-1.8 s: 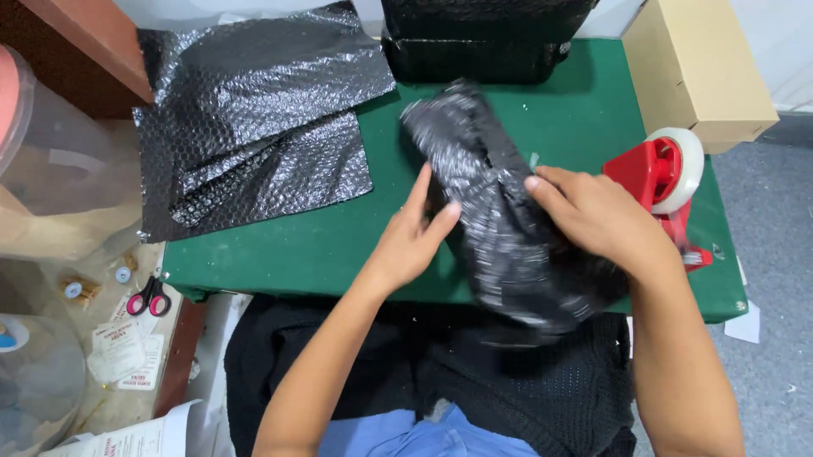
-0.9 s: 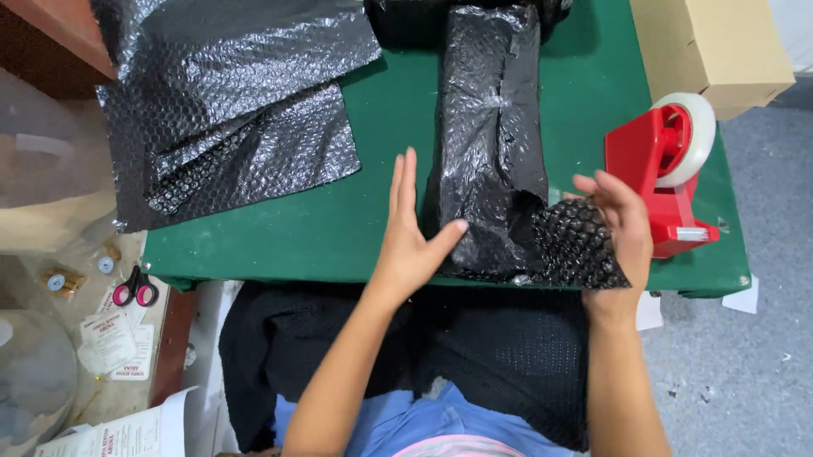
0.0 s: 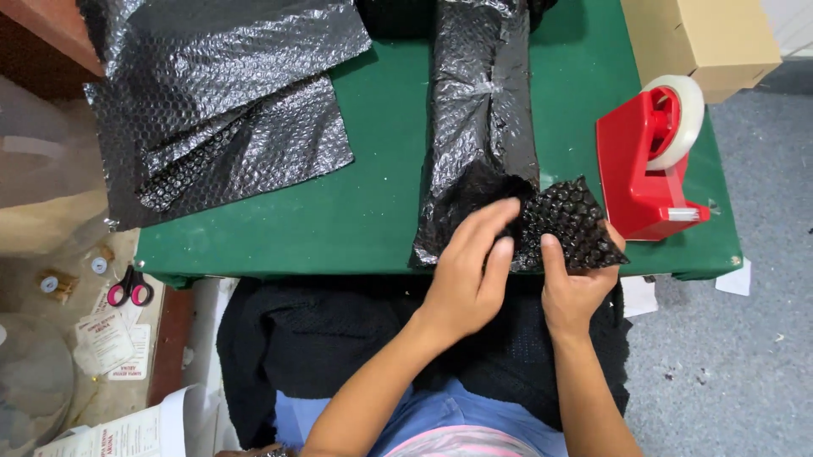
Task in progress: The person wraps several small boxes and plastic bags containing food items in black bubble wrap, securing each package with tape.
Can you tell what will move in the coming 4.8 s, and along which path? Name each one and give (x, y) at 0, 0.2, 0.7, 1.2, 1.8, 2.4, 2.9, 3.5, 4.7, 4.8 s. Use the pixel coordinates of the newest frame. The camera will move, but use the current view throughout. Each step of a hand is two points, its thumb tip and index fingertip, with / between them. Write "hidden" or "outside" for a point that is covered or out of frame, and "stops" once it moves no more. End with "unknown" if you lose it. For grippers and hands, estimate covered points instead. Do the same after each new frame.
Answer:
left hand: (502, 238)/(518, 206) (511, 209)/(523, 185) (483, 233)/(477, 184) (474, 259)/(488, 236) (510, 212)/(503, 190) (464, 227)/(472, 207) (455, 229)/(461, 205) (436, 210)/(419, 179) (460, 210)/(440, 189) (461, 209)/(444, 191)
right hand: (544, 237)/(592, 221) (549, 234)/(570, 227) (518, 285)/(540, 239) (514, 230)/(572, 189) (519, 208)/(549, 179) (513, 202)/(546, 159) (506, 204)/(554, 154) (460, 216)/(445, 196) (513, 212)/(555, 176) (510, 211)/(540, 180)

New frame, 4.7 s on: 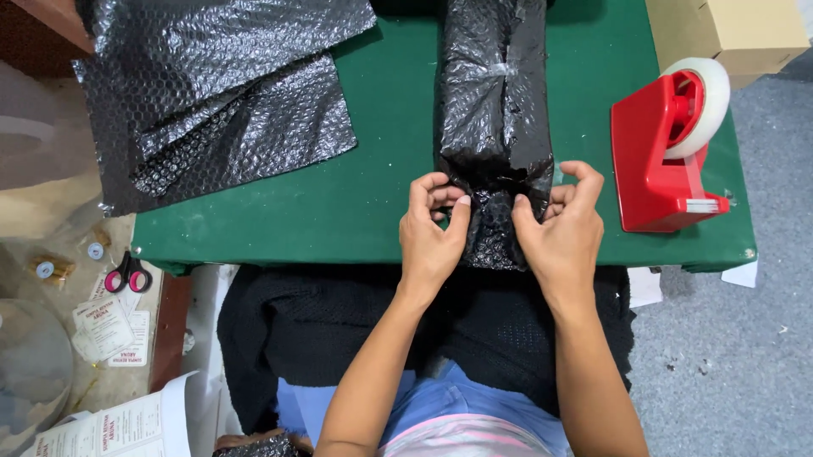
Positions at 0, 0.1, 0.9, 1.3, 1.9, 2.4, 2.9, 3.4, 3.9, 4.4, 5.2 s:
left hand: (467, 201)/(446, 179) (467, 200)/(449, 181) (543, 183)/(534, 177) (459, 219)/(481, 196) (465, 181)/(471, 184) (468, 175)/(468, 181) (480, 189)/(486, 187) (481, 191)/(492, 189) (479, 199)/(495, 193) (471, 215)/(499, 189) (467, 208)/(472, 192)
right hand: (521, 204)/(567, 167) (519, 202)/(551, 171) (515, 213)/(540, 184) (566, 198)/(555, 184) (515, 185)/(507, 182) (506, 175)/(509, 180) (505, 182)/(512, 181) (519, 223)/(510, 213) (515, 240)/(501, 233) (505, 227)/(498, 213) (500, 209)/(497, 203)

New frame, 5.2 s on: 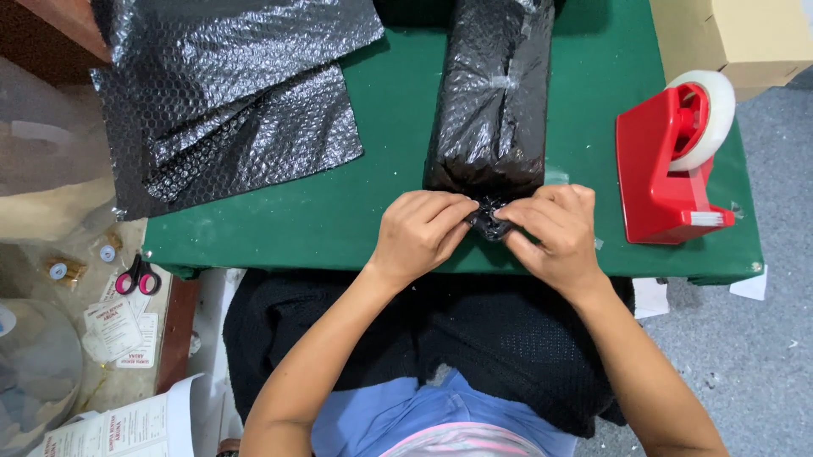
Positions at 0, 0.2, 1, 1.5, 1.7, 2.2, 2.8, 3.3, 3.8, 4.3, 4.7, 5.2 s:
box wrapped in black bubble wrap: (492, 93) (493, 92) (491, 91) (489, 91) (492, 92) (488, 95) (492, 93) (500, 90) (499, 91) (486, 97) (487, 100) (500, 110)
strip of clear tape: hidden hidden hidden hidden hidden hidden hidden (695, 183) (699, 238) hidden hidden hidden
left hand: (469, 219)/(475, 203) (474, 217)/(475, 202) (468, 190)/(464, 187) (472, 191)/(463, 189) (475, 182)/(461, 188) (466, 164)/(485, 166) (474, 179)/(497, 167) (469, 195)/(495, 170) (464, 197)/(494, 171) (475, 204)/(490, 171) (508, 210)/(501, 169) (472, 208)/(455, 175)
right hand: (502, 220)/(499, 215) (514, 212)/(508, 211) (508, 189)/(501, 189) (486, 184)/(493, 177) (490, 171)/(497, 163) (490, 166)/(503, 152) (546, 163)/(561, 145) (697, 203)/(692, 200) (692, 252)/(697, 246) (675, 269)/(677, 281) (558, 18)/outside (600, 22)/outside

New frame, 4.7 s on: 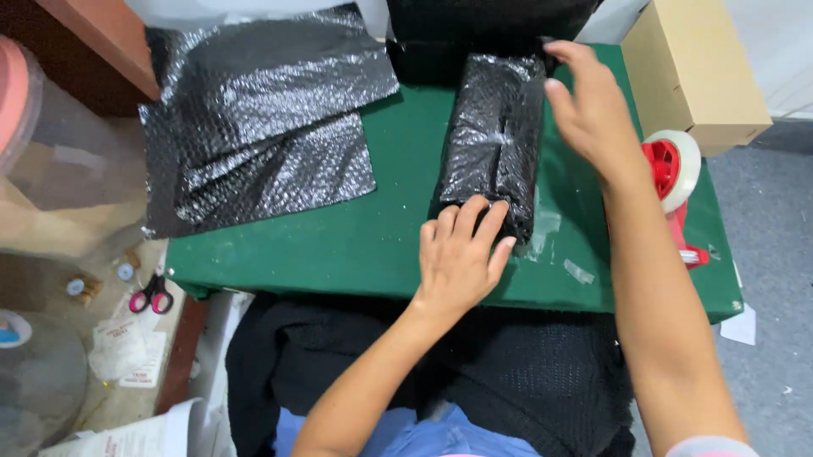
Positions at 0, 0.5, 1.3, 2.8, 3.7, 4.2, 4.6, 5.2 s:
box wrapped in black bubble wrap: (493, 147) (503, 156) (491, 168) (494, 170) stops
left hand: (510, 242)/(504, 205) (478, 239)/(464, 209) (428, 200)/(412, 167) (415, 172)/(412, 167) (416, 152)/(417, 162) (413, 147)/(413, 164) (416, 149)/(414, 165) (421, 156)/(416, 158)
right hand: (552, 85)/(547, 49) (586, 89)/(583, 62) (434, 155)/(413, 113) (422, 142)/(419, 111) (436, 139)/(428, 127) (434, 140)/(426, 134) (442, 155)/(428, 135) (435, 152)/(433, 147)

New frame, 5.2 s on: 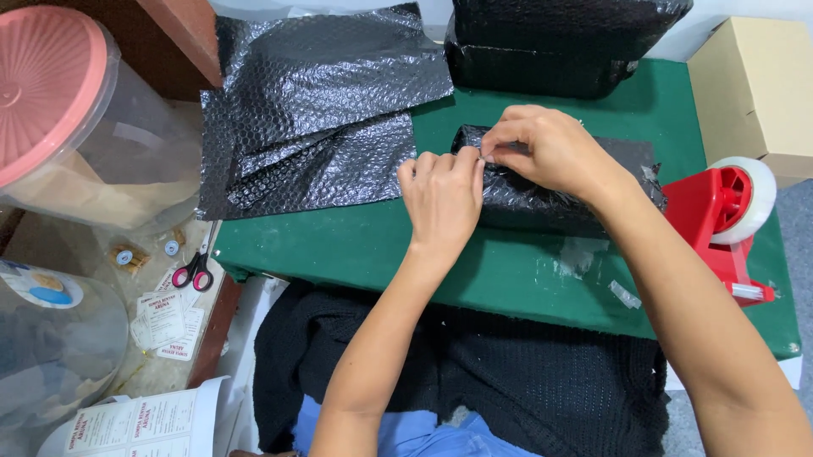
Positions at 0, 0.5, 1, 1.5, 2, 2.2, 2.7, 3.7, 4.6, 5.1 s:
box wrapped in black bubble wrap: (554, 188) (555, 190) (554, 186) (552, 183) (573, 200) (563, 197) (554, 197) (581, 120) outside outside
left hand: (478, 162)/(472, 163) (480, 185)/(469, 156) (482, 181)/(481, 165) (480, 216)/(446, 149) (470, 226)/(444, 164) (479, 216)/(453, 164) (471, 216)/(449, 185) (503, 182)/(462, 115) outside (425, 95)/(425, 68)
right hand: (492, 159)/(490, 154) (498, 159)/(506, 161) (525, 159)/(532, 168) (638, 231)/(710, 204) (705, 253)/(753, 228) (699, 232)/(742, 204) (646, 244)/(670, 226) (666, 190)/(737, 155) outside (646, 29)/(673, 5)

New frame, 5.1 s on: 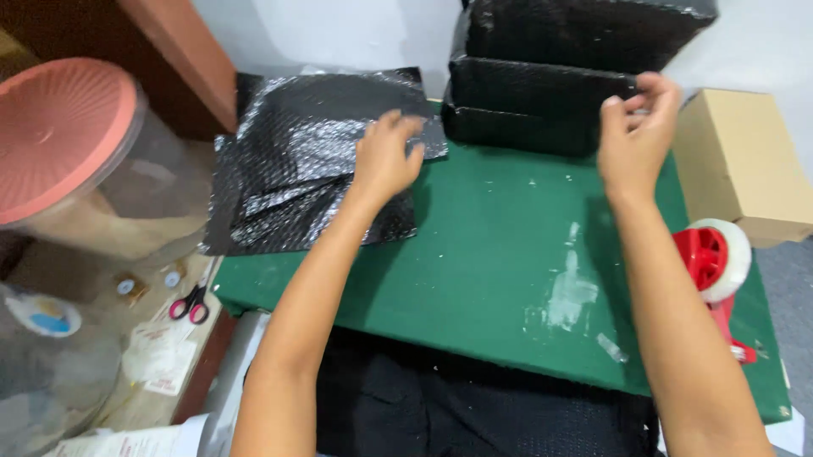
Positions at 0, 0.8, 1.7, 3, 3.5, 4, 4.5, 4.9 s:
black bubble wrap sheet: (328, 133) (366, 160) (554, 230) (527, 263) stops
pile of black bubble wrap sheets: (311, 218) (311, 218) (311, 218) (299, 181) (301, 191) (308, 194) (301, 207) (298, 211)
clear snack bag with white label: hidden hidden hidden hidden (361, 111) (386, 95) (402, 122) (460, 219)
left hand: (419, 147)/(420, 124) (412, 201)/(424, 192) (498, 291)/(507, 257) (368, 186)/(342, 143) (354, 186)/(335, 178) (354, 190)/(334, 183) (345, 175)/(321, 162) (448, 217)/(442, 183)
right hand: (615, 101)/(637, 83) (472, 174)/(468, 163) (636, 300)/(602, 246) (427, 198)/(429, 183) (382, 108)/(406, 105) (388, 87)/(402, 80) (409, 111)/(426, 84) (470, 213)/(483, 184)

